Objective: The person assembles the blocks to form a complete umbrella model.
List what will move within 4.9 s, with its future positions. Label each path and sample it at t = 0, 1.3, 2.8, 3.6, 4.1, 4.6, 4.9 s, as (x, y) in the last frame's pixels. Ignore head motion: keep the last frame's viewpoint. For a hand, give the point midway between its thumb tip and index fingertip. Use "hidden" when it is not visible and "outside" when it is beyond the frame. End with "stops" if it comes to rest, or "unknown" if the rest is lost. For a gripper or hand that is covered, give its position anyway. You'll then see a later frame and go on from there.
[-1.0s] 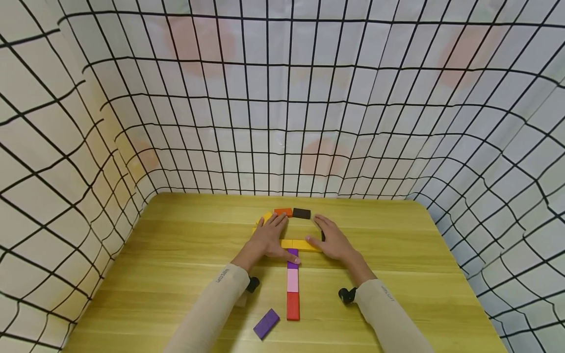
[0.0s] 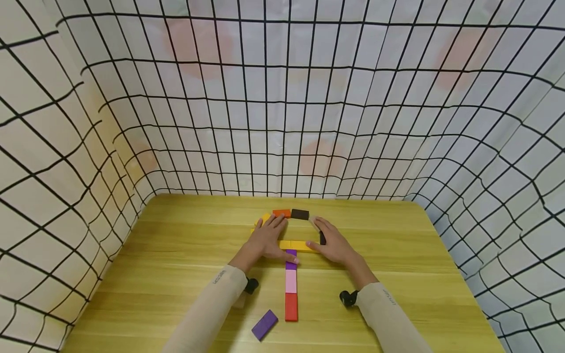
purple rectangular block: (265, 325) (265, 325) (266, 322) (265, 321) (274, 326) (280, 330) (280, 330)
left hand: (296, 237) (276, 268) (282, 317) (276, 319) (283, 326) (289, 330) (289, 331)
right hand: (314, 230) (314, 250) (293, 283) unknown

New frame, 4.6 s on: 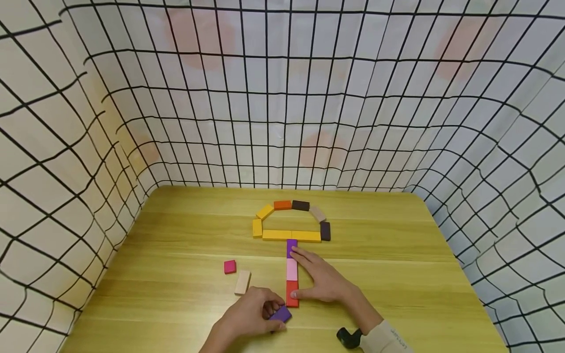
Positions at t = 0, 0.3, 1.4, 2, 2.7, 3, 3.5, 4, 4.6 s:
natural wood rectangular block: (243, 282) (243, 282) (243, 282) (243, 282) (243, 282) (243, 285) (254, 300) (256, 308) (257, 312)
left hand: (290, 315) (290, 317) (291, 317) (288, 306) (260, 287) (255, 284) (267, 300) (268, 309) (272, 319)

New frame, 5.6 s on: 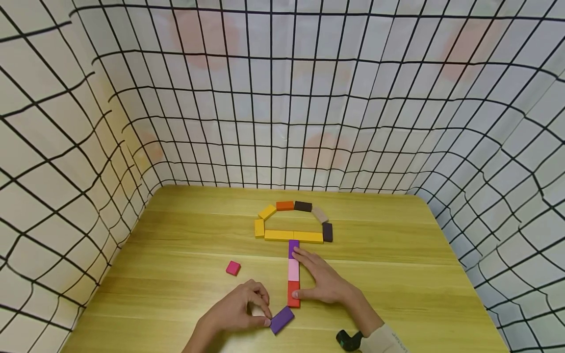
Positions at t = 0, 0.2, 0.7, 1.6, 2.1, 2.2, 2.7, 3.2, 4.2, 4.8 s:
small magenta square block: (233, 268) (233, 268) (233, 268) (233, 268) (235, 271) (238, 272) (253, 282) (254, 289) stops
left hand: (274, 320) (275, 320) (273, 304) (243, 268) (242, 271) (245, 273) (259, 283) (260, 289) stops

